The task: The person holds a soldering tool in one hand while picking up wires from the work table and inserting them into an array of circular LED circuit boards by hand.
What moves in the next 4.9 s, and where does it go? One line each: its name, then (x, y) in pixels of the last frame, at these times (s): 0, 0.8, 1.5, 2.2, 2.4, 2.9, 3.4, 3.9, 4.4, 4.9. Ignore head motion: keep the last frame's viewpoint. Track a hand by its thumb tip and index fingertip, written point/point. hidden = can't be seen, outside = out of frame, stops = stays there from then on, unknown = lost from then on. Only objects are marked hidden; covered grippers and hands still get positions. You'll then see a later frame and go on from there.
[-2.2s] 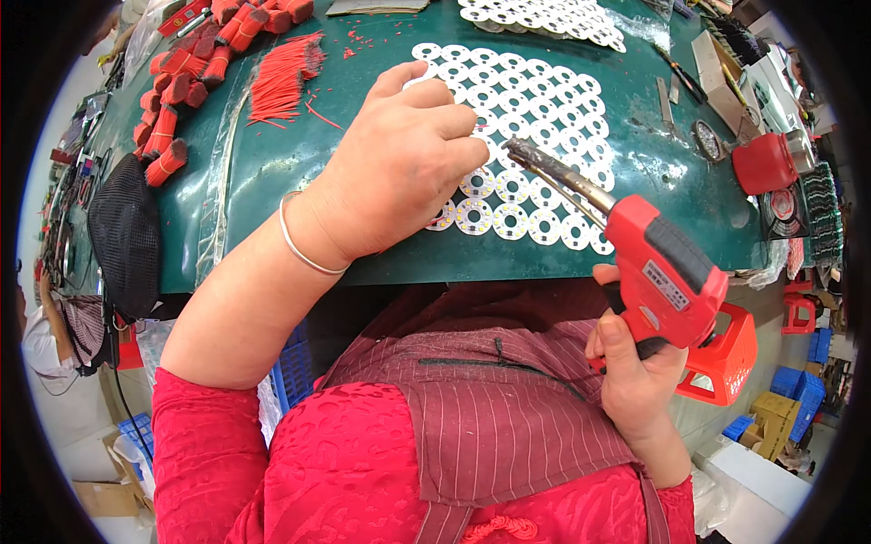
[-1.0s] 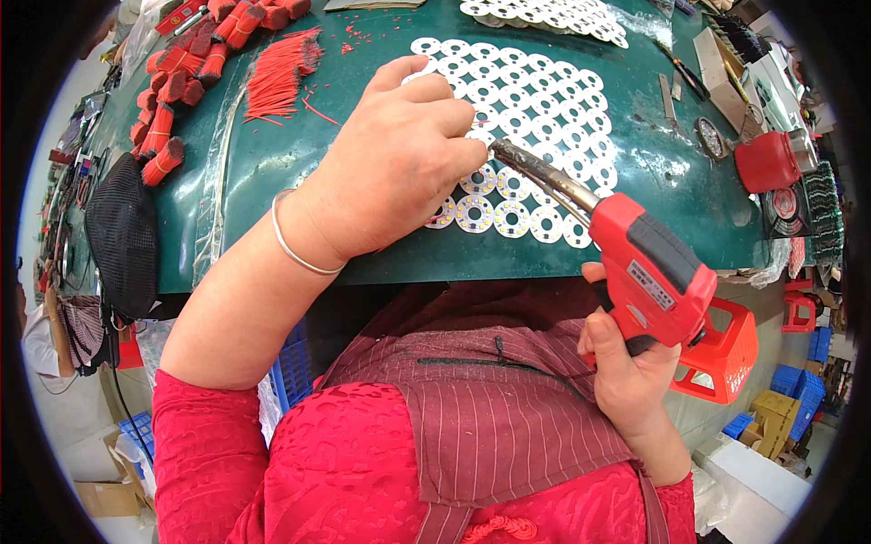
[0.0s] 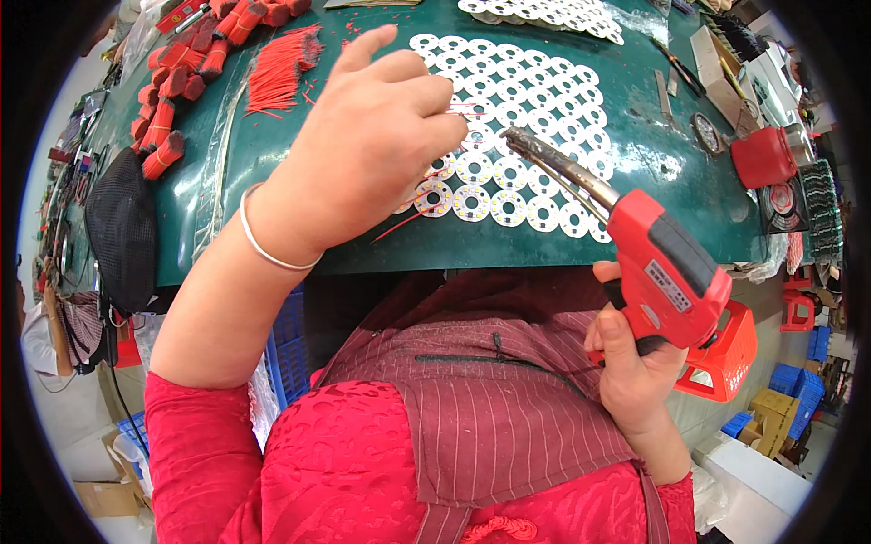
red soldering gun: (644, 246) (634, 254) (626, 255) (616, 256) (624, 257) (640, 259) (644, 266) (632, 271) (624, 272) (637, 274)
few short red wires: (461, 133) (465, 151) (462, 151) (463, 151) (462, 151) (465, 151) (477, 167) stops
left hand: (434, 139)/(445, 136) (436, 170)/(458, 166) (435, 169)/(456, 166) (436, 169)/(457, 165) (436, 168)/(457, 166) (433, 168)/(457, 162) (441, 180)/(467, 173) (452, 181)/(465, 178) stops
right hand: (605, 313)/(629, 257) (597, 325)/(616, 272) (593, 323)/(611, 273) (572, 336)/(594, 291) (582, 327)/(608, 275) (593, 331)/(624, 271) (596, 336)/(630, 274) (593, 339)/(616, 289) (586, 338)/(613, 283) (596, 337)/(621, 284)

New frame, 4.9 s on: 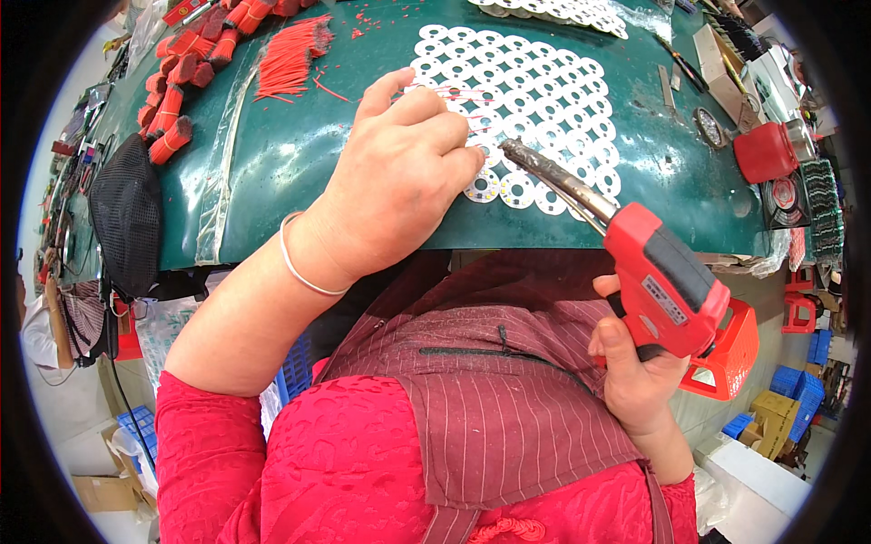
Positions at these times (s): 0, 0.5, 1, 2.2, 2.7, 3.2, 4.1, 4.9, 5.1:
red soldering gun: (642, 258) (644, 250) (642, 244) (651, 253) (658, 242) (657, 240) (652, 251) stops
single red wire: (329, 91) (329, 91) (329, 91) (352, 81) (261, 56) hidden hidden hidden hidden
few short red wires: (483, 156) (435, 160) stops
small bunch of red wires: hidden hidden hidden hidden hidden hidden (297, 76) (307, 83) (315, 103)
left hand: (462, 167)/(472, 162) (444, 176)/(455, 168) (268, 99)/(276, 87) (349, 104)/(367, 88) (266, 79)/(268, 46) (270, 105)/(268, 92) (282, 88)/(283, 89) (278, 93)/(298, 80) (282, 112)/(302, 105)
right hand: (602, 321)/(627, 268) (612, 318)/(635, 267) (615, 309)/(628, 267) (620, 316)/(633, 274) (627, 308)/(635, 271) (620, 306)/(638, 262) (615, 317)/(634, 269) (621, 314)/(631, 274) (622, 317)/(629, 281)

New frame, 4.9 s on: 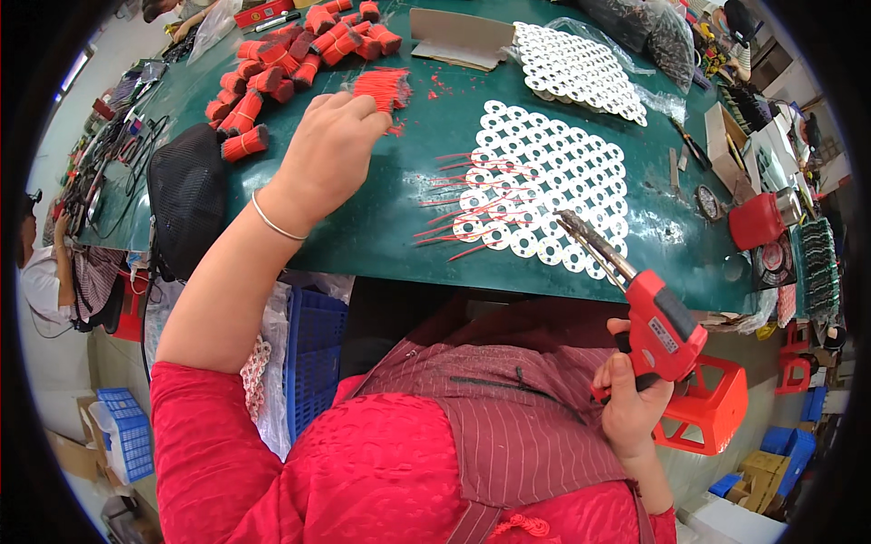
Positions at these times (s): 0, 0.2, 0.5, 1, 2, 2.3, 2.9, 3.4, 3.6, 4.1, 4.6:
red soldering gun: (649, 305) (651, 307) (653, 309) (655, 311) (650, 324) (642, 322) (635, 321) (626, 321) (623, 321) (633, 321) (640, 333)
small bunch of red wires: (391, 131) (392, 149) (390, 148) (405, 123) (523, 239) (516, 244) (517, 246) (516, 247) (516, 247) (515, 246) (524, 259)
left hand: (364, 133)/(383, 125) (364, 150)/(381, 148) (357, 147)/(366, 150) (374, 138)/(374, 143) (500, 239)/(516, 233) (492, 242)/(511, 239) (492, 244)/(510, 241) (493, 244)/(507, 241) (496, 247)/(503, 242) (492, 241)/(509, 241) (494, 256)/(516, 254)
right hand: (621, 353)/(631, 322) (622, 355)/(629, 328) (626, 357)/(631, 330) (626, 359)/(635, 328) (615, 378)/(641, 331) (608, 378)/(635, 327) (599, 378)/(622, 335) (592, 376)/(613, 335) (588, 378)/(607, 342) (598, 377)/(616, 335) (603, 386)/(630, 340)

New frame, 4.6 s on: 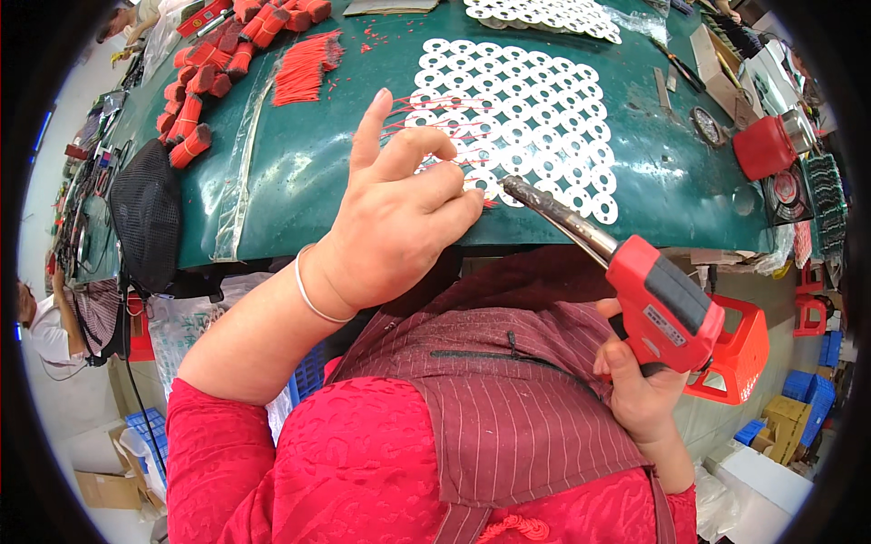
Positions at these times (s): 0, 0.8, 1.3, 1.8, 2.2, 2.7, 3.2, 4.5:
red soldering gun: (641, 280) (628, 282) (634, 281) (662, 283) (660, 290) stops
small bunch of red wires: (485, 204) (483, 202) (483, 202) (492, 204) (519, 203) (517, 204) (516, 206) (513, 195)
left hand: (449, 206)/(473, 200) (461, 207)/(468, 197) (460, 206)/(469, 196) (462, 200)/(485, 196) (489, 204)/(509, 204) (497, 206)/(501, 203) (492, 202)/(511, 201) (491, 195)/(503, 193)
right hand: (602, 349)/(630, 289) (595, 348)/(619, 291) (594, 347)/(616, 296) (620, 346)/(648, 292) (618, 354)/(642, 304) (612, 359)/(626, 330) (613, 359)/(636, 309) (614, 356)/(637, 303)

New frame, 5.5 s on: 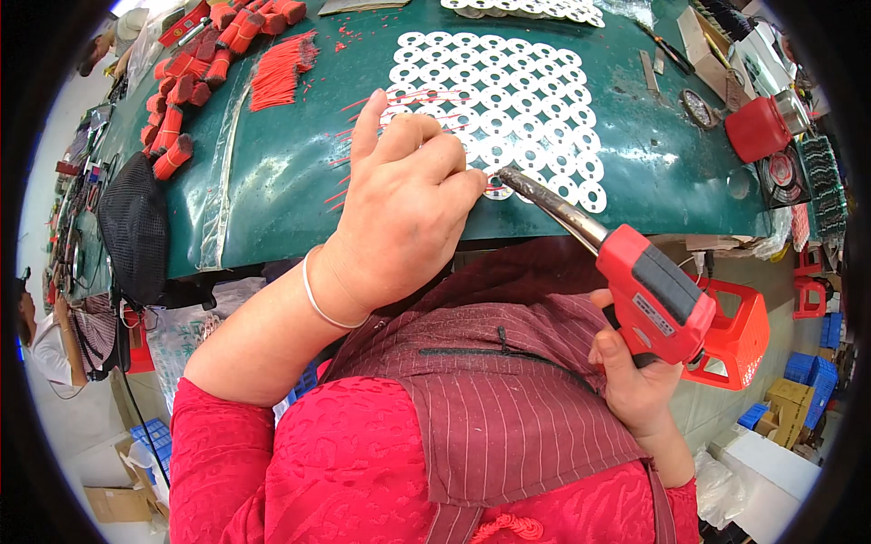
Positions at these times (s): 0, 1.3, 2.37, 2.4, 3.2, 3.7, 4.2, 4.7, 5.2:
red soldering gun: (631, 272) (655, 263) (642, 253) (642, 252) (649, 252) (647, 244) (636, 238) (635, 238) (627, 236)
small bunch of red wires: (486, 185) (488, 174) (495, 162) (495, 162) (494, 160) (485, 142) stops
left hand: (464, 189)/(475, 185) (463, 175)/(480, 169) (474, 163)/(487, 161) (473, 162)/(486, 161) (474, 160)/(486, 159) (466, 141)/(476, 141) (466, 147)/(475, 146) stops
right hand: (595, 339)/(617, 285) (616, 327)/(640, 272) (606, 318)/(626, 271) (606, 317)/(626, 272) (607, 319)/(634, 265) (606, 311)/(635, 256) (597, 307)/(617, 268) (602, 302)/(627, 247) (590, 304)/(608, 265)

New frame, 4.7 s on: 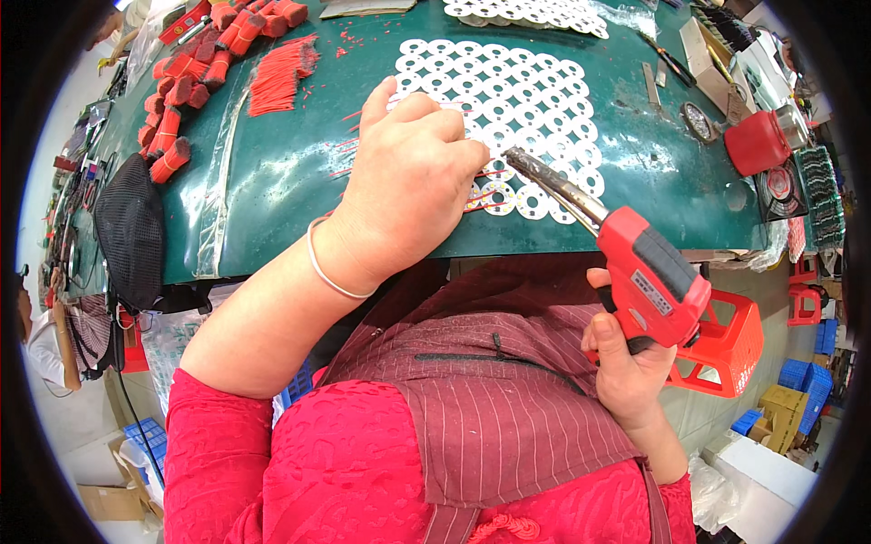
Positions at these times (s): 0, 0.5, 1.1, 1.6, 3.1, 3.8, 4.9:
red soldering gun: (631, 254) (624, 252) (637, 251) (651, 259) (648, 264) (648, 265) (657, 261)
small bunch of red wires: (487, 160) (485, 159) (484, 159) (455, 188) stops
small bunch of red wires: hidden hidden hidden (255, 106) (281, 107) (281, 123) (395, 92)
left hand: (464, 163)/(475, 161) (464, 162)/(475, 160) (465, 163)/(473, 160) (377, 139)/(402, 127) (268, 110)/(273, 102) (265, 134)/(277, 118) (370, 96)/(387, 88)
right hand: (597, 316)/(624, 263) (585, 318)/(604, 280) (597, 315)/(624, 263) (623, 317)/(635, 275) (617, 323)/(631, 279) (618, 325)/(636, 278) (622, 318)/(638, 272)

